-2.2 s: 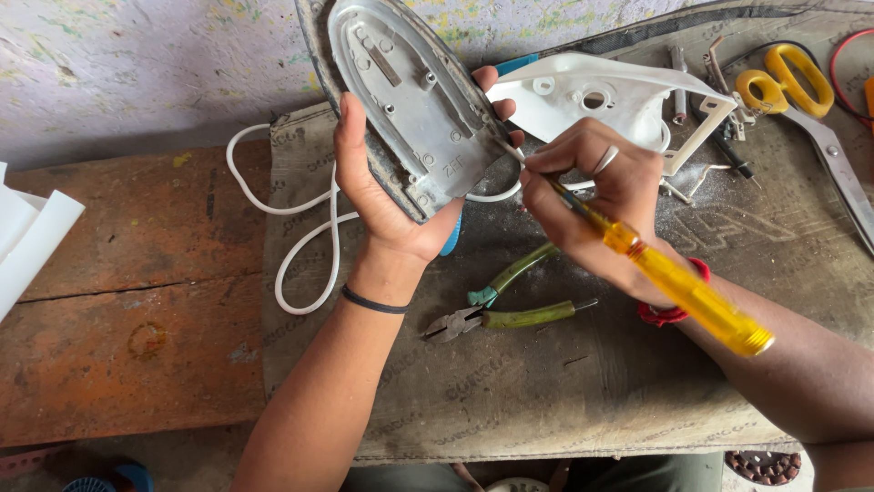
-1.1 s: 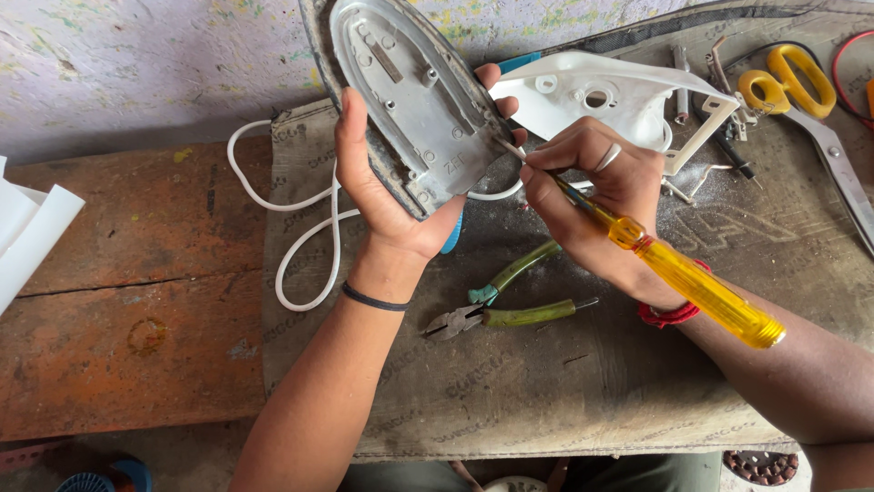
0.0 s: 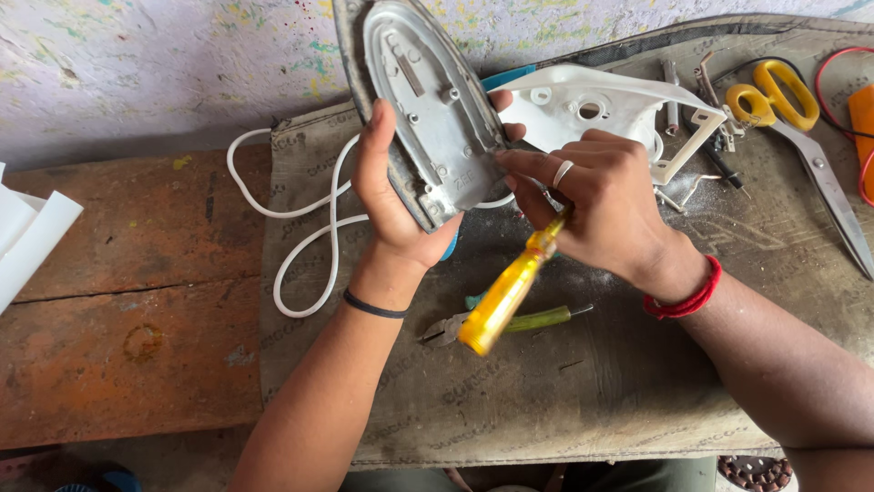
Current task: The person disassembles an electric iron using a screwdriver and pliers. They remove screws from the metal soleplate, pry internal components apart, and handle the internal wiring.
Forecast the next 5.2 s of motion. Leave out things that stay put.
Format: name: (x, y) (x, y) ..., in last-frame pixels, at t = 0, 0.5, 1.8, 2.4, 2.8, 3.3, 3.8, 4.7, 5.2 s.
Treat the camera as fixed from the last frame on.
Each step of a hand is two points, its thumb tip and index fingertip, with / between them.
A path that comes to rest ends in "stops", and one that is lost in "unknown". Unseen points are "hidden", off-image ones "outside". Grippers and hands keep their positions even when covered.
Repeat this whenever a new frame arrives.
metal iron soleplate: (425, 102) (437, 103) (406, 98) (416, 100) (416, 102) (411, 98) (416, 97) (428, 113) (422, 109)
yellow-handled screwdriver: (527, 265) (494, 239) (673, 220) (654, 266) (663, 279) (674, 254) (701, 216) (696, 272) (694, 264)
left hand: (371, 105)/(468, 87) (404, 118)/(487, 98) (343, 99)/(445, 75) (341, 107)/(456, 73) (340, 110)/(457, 78) (345, 120)/(447, 71) (372, 147)/(454, 58) (345, 125)/(475, 87) (336, 124)/(476, 93)
right hand: (519, 182)/(505, 162) (510, 176)/(509, 166) (548, 152)/(538, 161) (541, 167)/(545, 167) (545, 178)/(550, 179) (542, 173)/(547, 170) (556, 154)/(555, 153) (549, 174)/(555, 178) (546, 178)/(553, 178)

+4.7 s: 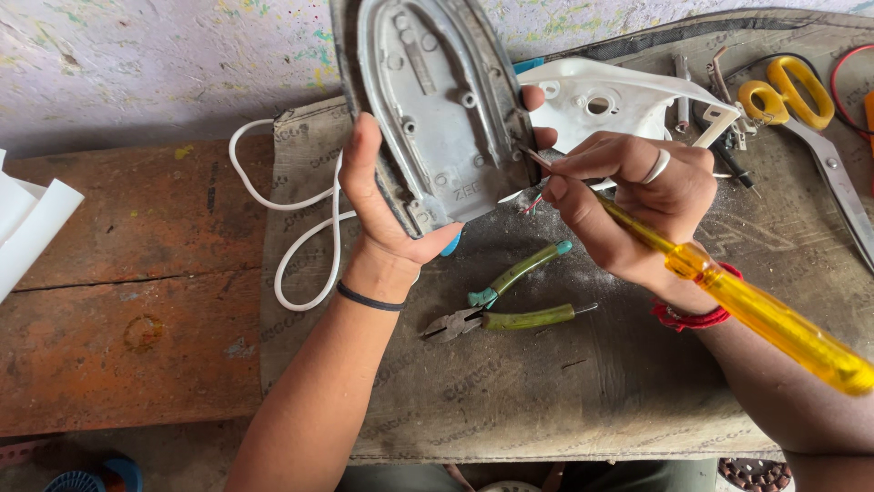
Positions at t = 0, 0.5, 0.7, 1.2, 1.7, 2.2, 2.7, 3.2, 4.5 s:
metal iron soleplate: (434, 107) (428, 102) (434, 106) (454, 110) (452, 110) (460, 112) (462, 115) (456, 113) (438, 108)
yellow-handled screwdriver: (707, 275) (706, 267) (696, 279) (679, 268) (711, 275) (696, 271) (721, 281) (738, 266) (710, 274)
left hand: (349, 119)/(483, 81) (340, 118)/(484, 87) (343, 117)/(492, 85) (362, 114)/(499, 99) (367, 116)/(457, 87) (366, 110)/(487, 95) (364, 114)/(511, 115) (361, 114)/(510, 106) (334, 108)/(489, 99)
right hand: (558, 171)/(563, 176) (554, 175)/(562, 176) (553, 180)/(561, 182) (561, 151)/(573, 150) (565, 165)/(574, 173) (560, 167)/(564, 174) (576, 169)/(580, 187) (568, 178)/(580, 188) (553, 188)/(554, 188)

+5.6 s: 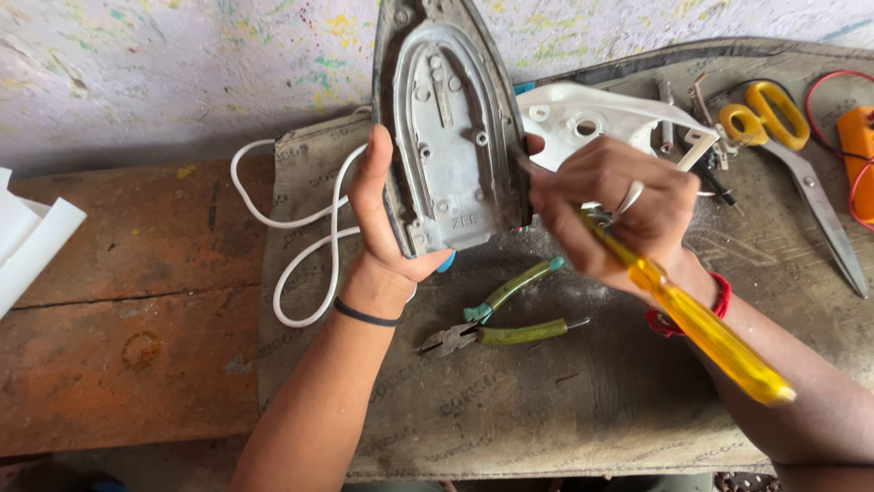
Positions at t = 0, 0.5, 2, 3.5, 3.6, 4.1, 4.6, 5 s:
metal iron soleplate: (449, 130) (460, 128) (480, 133) (483, 139) (483, 139) (495, 144) (505, 148) (508, 152)
yellow-handled screwdriver: (660, 287) (648, 281) (644, 287) (660, 298) (650, 293) (650, 280) (676, 299) (706, 297)
left hand: (365, 126)/(495, 112) (381, 124)/(501, 102) (406, 139)/(507, 124) (409, 142)/(524, 139) (405, 141)/(523, 139) (415, 150)/(539, 153) (435, 155)/(546, 162) (433, 173)/(551, 169)
right hand: (563, 181)/(556, 195) (566, 157)/(562, 168) (577, 150)/(580, 152) (564, 165)/(569, 167) (566, 167)/(568, 168) (573, 163)/(575, 154) (589, 153)/(595, 152) (600, 168)/(606, 163)

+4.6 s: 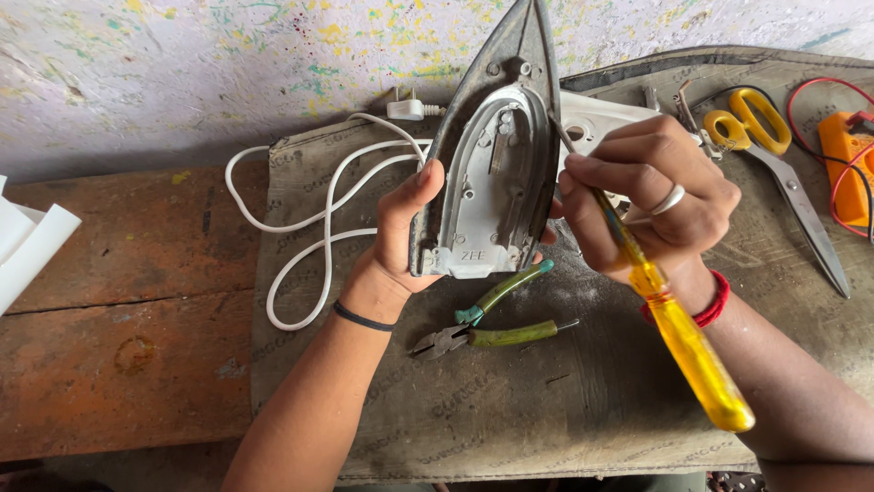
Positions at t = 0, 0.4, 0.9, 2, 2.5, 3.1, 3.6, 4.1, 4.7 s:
metal iron soleplate: (493, 154) (496, 158) (515, 177) (487, 149) (473, 144) (487, 153) (496, 158) (495, 160) (489, 155)
yellow-handled screwdriver: (657, 295) (684, 293) (753, 290) (652, 294) (589, 320) (593, 310) (590, 317) (607, 292) (604, 305)
left hand: (426, 161)/(533, 169) (425, 178)/(537, 174) (442, 194)/(554, 197) (415, 129)/(516, 162) (421, 115)/(499, 127) (444, 124)/(510, 148) (453, 130)/(521, 147) stops
right hand: (572, 159)/(577, 157) (583, 172)/(588, 168) (604, 175)/(613, 168) (565, 191)/(583, 217) (489, 250)/(482, 238) (492, 246)/(489, 240) (496, 246)/(489, 243) (497, 244)/(492, 238) (497, 261)/(493, 262)

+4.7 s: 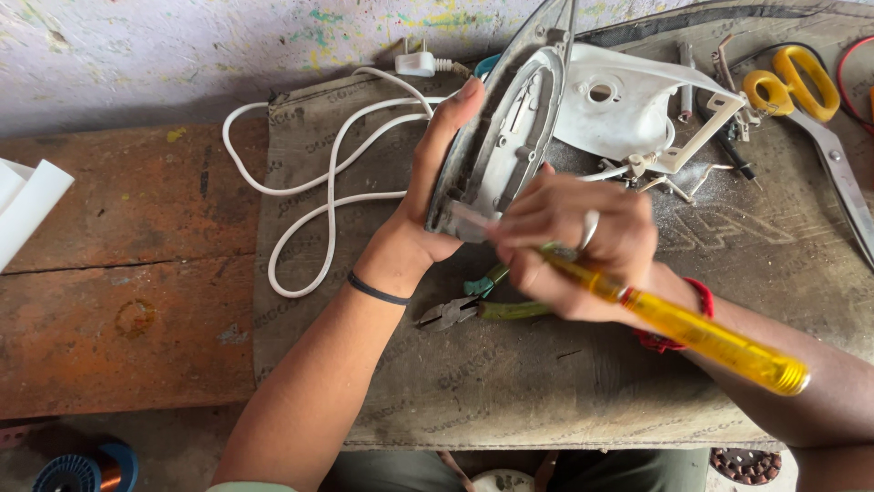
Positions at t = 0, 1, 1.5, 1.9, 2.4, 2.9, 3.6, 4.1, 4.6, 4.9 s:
yellow-handled screwdriver: (627, 295) (639, 290) (629, 319) (635, 319) (636, 321) (617, 317) (641, 301) (665, 296) (680, 270) (650, 276)
left hand: (465, 88)/(537, 110) (448, 82)/(520, 110) (441, 75)/(525, 111) (453, 77)/(524, 112) (450, 77)/(525, 105) (455, 73)/(528, 101) (471, 92)/(532, 113) (482, 94)/(538, 126) (473, 97)/(541, 140) (471, 91)/(542, 122)
right hand: (510, 241)/(505, 242) (511, 242)/(512, 237) (510, 263)/(503, 256) (520, 250)/(513, 249) (522, 234)/(518, 239) (517, 242)/(509, 240) (532, 227)/(528, 227) (541, 233)/(530, 229) (556, 184)/(549, 186) (549, 190)/(538, 192)

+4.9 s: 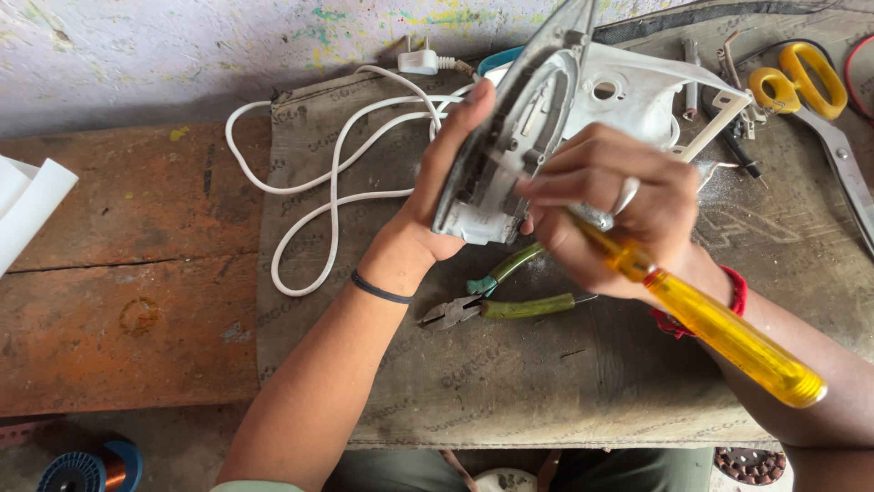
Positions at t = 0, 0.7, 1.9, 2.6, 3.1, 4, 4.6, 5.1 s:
metal iron soleplate: (516, 128) (520, 134) (528, 142) (527, 139) stops
yellow-handled screwdriver: (651, 277) (651, 284) (671, 265) (665, 272) (727, 221) (702, 272) (708, 279) (714, 257)
left hand: (471, 92)/(543, 123) (475, 97)/(553, 139) (483, 98)/(557, 155) (483, 95)/(559, 156) (484, 103)/(559, 146) (502, 111)/(548, 157) (506, 115)/(551, 160) (508, 118)/(544, 166)
right hand: (549, 191)/(538, 193) (541, 202)/(529, 194) (577, 161)/(558, 168) (585, 162)/(562, 168) (601, 125)/(612, 142) (582, 175)/(575, 183) (602, 157)/(596, 186) (611, 146)/(620, 165)

